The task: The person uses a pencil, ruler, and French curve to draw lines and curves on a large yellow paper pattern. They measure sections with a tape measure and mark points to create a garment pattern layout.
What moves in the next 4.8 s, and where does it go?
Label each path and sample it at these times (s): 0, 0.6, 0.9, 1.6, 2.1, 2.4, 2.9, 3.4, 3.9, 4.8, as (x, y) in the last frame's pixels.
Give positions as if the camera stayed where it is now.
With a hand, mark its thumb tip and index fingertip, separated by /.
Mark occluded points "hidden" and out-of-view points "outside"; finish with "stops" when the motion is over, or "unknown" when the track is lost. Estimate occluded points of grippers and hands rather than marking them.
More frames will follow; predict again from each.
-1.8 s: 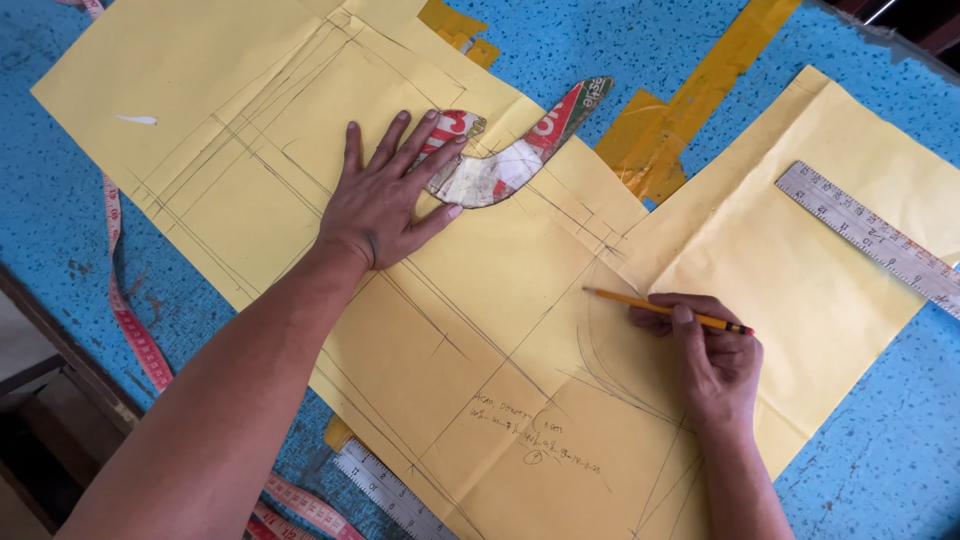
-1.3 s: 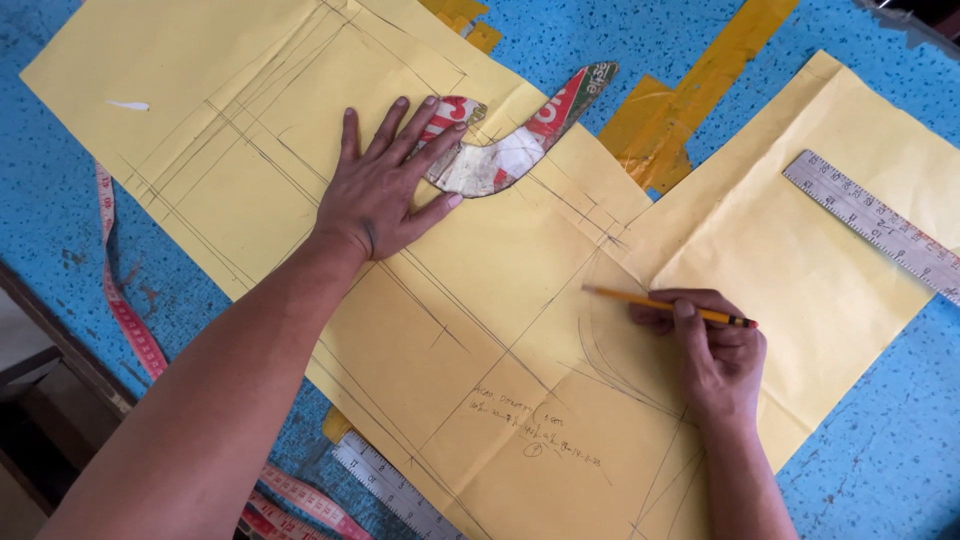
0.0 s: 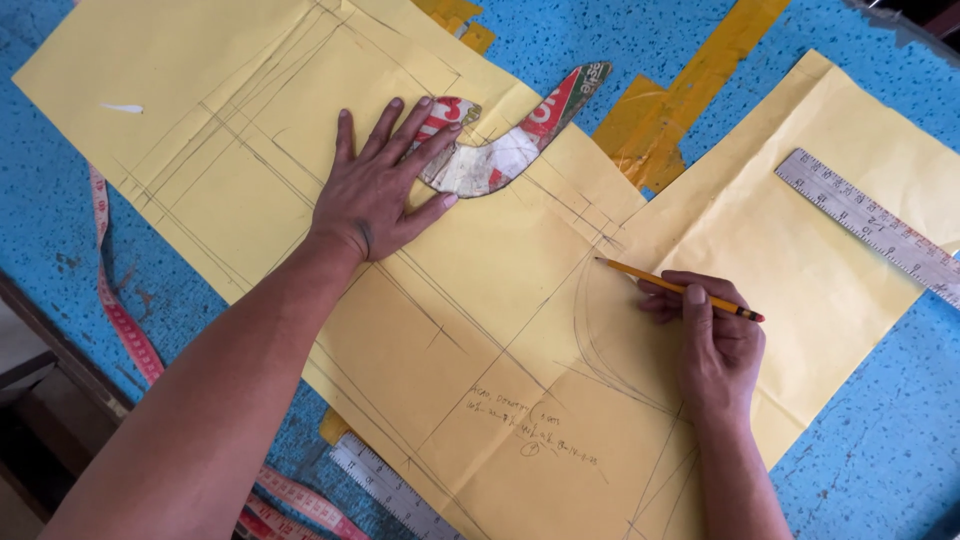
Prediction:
yellow pencil with red eraser: (678, 288) (677, 298) (677, 299) (676, 297) (676, 306) (674, 298) (674, 291) (677, 290) (676, 289) (790, 301)
right hand: (698, 285)/(668, 281) (696, 284)/(661, 292) (693, 286)/(660, 305) (693, 284)/(660, 298) (690, 286)/(658, 305) (693, 283)/(658, 302) (692, 282)/(664, 291) (695, 283)/(668, 291) (694, 282)/(662, 295) (812, 321)/(719, 276)

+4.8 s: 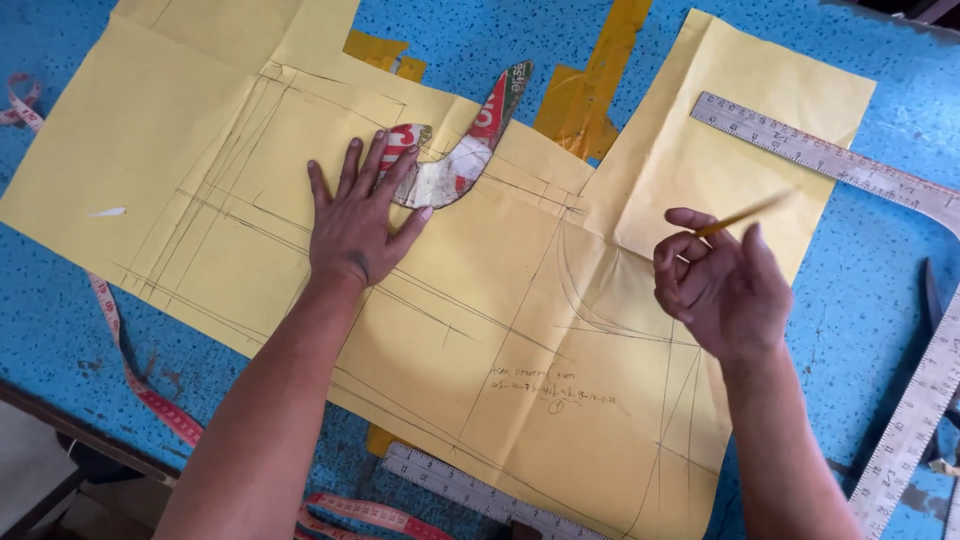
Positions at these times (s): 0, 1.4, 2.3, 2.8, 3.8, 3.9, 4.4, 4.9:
yellow pencil with red eraser: (730, 220) (653, 277) (636, 272) (637, 236) (648, 256) (645, 254) (651, 265) (652, 255)
right hand: (750, 232)/(671, 218) (606, 296)/(601, 301) (592, 269)/(580, 270) (636, 249)/(632, 242) (627, 259)/(615, 254) (625, 259)/(614, 256) (631, 271)/(621, 278) (628, 270)/(612, 276)

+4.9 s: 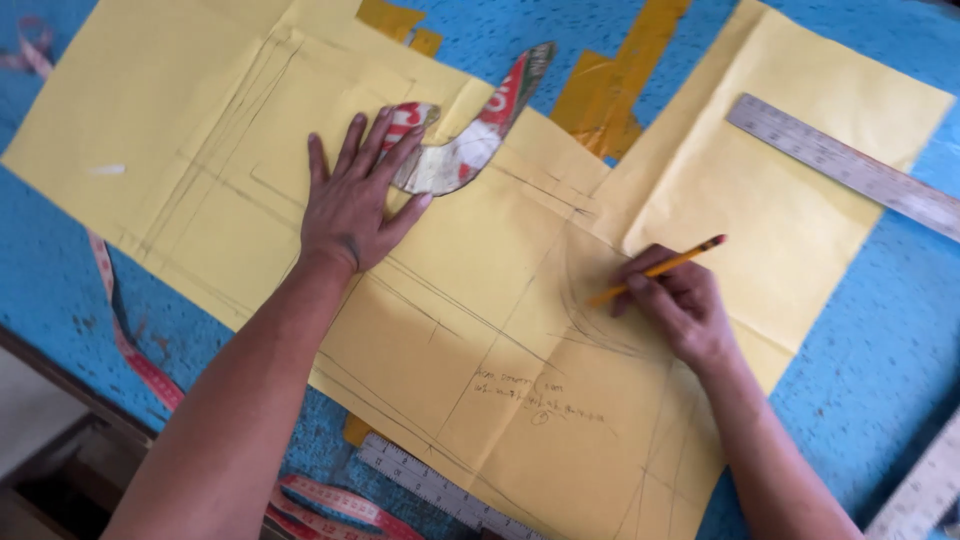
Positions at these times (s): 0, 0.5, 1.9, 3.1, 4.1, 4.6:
yellow pencil with red eraser: (658, 270) (778, 391) (509, 360) (749, 431) (677, 247) (678, 260)
red, white and green cardboard French curve: (462, 159) (451, 159) (418, 297) (407, 268) (421, 266) (421, 265)
left hand: (426, 195)/(419, 128) (427, 190)/(419, 124) (379, 306)/(382, 252) (357, 270)/(336, 206) (372, 266)/(349, 211) (373, 266)/(349, 210)
right hand: (631, 283)/(613, 288) (730, 375)/(711, 337) (510, 354)/(521, 307) (738, 420)/(742, 406) (671, 248)/(656, 236) (669, 254)/(649, 252)

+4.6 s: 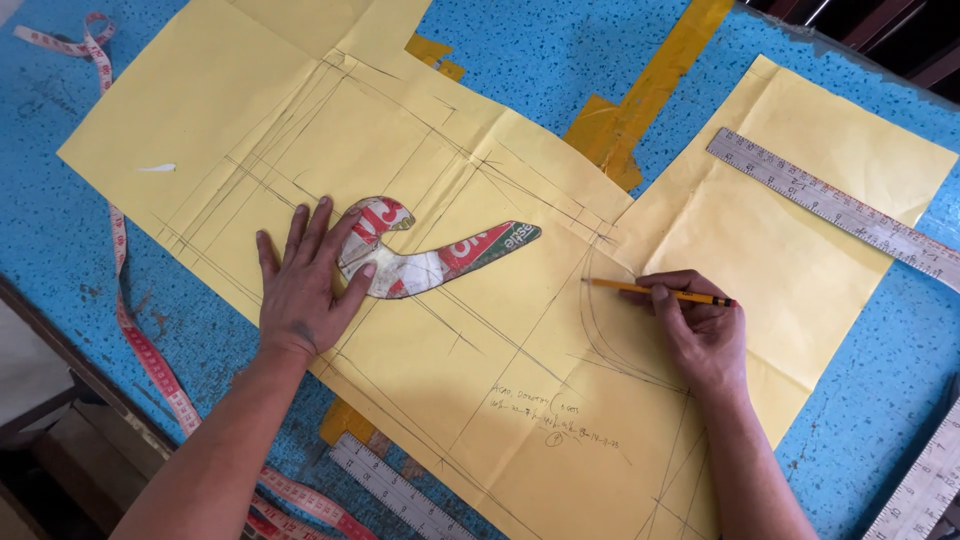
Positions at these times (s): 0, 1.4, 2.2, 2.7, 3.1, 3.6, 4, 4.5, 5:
yellow pencil with red eraser: (658, 291) (659, 303) (693, 284) (631, 528) outside outside stops
red, white and green cardboard French curve: (418, 273) (417, 273) (422, 262) (416, 287) (359, 325) (318, 374) stops
pink and red tape measure: (156, 368) (156, 368) (156, 368) (156, 368) (156, 368) (156, 368) (294, 507) outside (531, 442)
left hand: (373, 268)/(359, 214) (374, 269)/(359, 214) (368, 264)/(357, 208) (433, 323)/(468, 262) (294, 305)/(311, 242) (185, 406)/(202, 352) (228, 477)/(228, 475) outside (497, 411)/(478, 399)
right hand: (653, 287)/(635, 284) (653, 295)/(634, 299) (705, 267)/(677, 291) outside outside outside outside (396, 502)/(389, 483) (543, 501)/(540, 503)

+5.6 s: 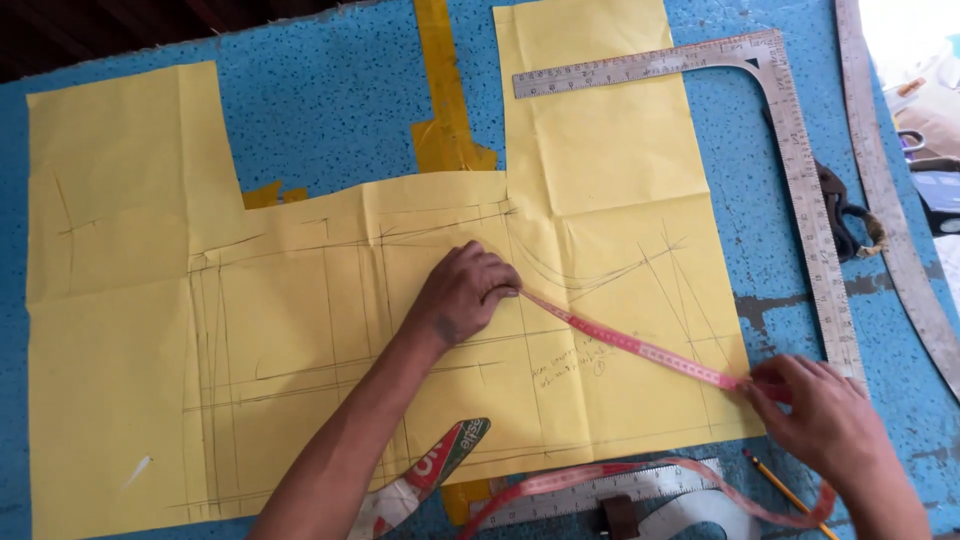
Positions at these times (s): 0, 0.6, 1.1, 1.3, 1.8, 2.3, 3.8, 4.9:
pink and red tape measure: (638, 348) (699, 397) (676, 392) (676, 392) (731, 402) (756, 399) (762, 387) (609, 345)
left hand: (513, 289)/(519, 291) (487, 270)/(507, 267) (497, 248)/(511, 233) (497, 248)/(509, 231) (501, 250)/(508, 240) (500, 250)/(508, 242) (500, 252)/(507, 245) (493, 251)/(506, 232)
right hand: (734, 384)/(754, 377) (574, 322)/(582, 324) (561, 315)/(562, 317) (564, 314)/(563, 317) (567, 314)/(569, 311) (576, 310)/(580, 301) (568, 297)/(570, 285) outside

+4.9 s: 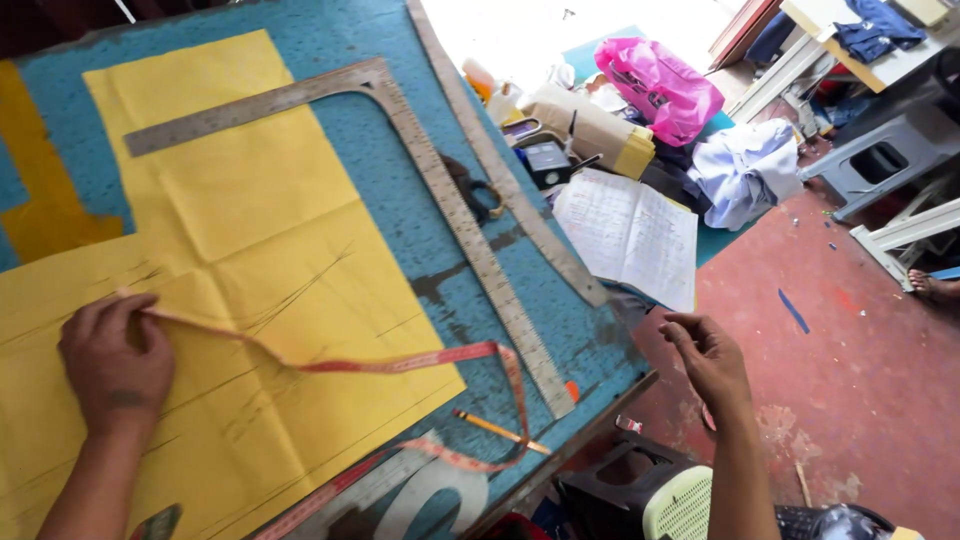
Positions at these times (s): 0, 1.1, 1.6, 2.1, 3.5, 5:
pink and red tape measure: (390, 366) hidden hidden (387, 415) (386, 370) (406, 368)
right hand: (671, 326)/(665, 320) (644, 301)/(625, 308) (628, 340)/(617, 352) (624, 343)/(619, 352) (489, 456)/(479, 444) (652, 162)/(648, 161)

